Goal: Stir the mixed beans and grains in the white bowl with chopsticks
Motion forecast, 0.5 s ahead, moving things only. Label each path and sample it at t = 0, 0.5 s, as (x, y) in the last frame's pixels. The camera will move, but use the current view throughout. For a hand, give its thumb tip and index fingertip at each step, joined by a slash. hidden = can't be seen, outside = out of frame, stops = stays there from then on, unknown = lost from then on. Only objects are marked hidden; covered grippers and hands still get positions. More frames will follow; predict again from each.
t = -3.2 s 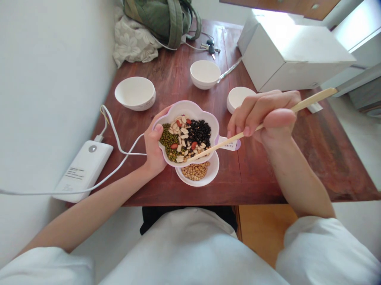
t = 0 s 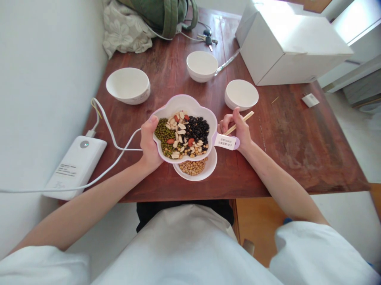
right hand: (246, 104)/(227, 133) (237, 106)/(224, 134)

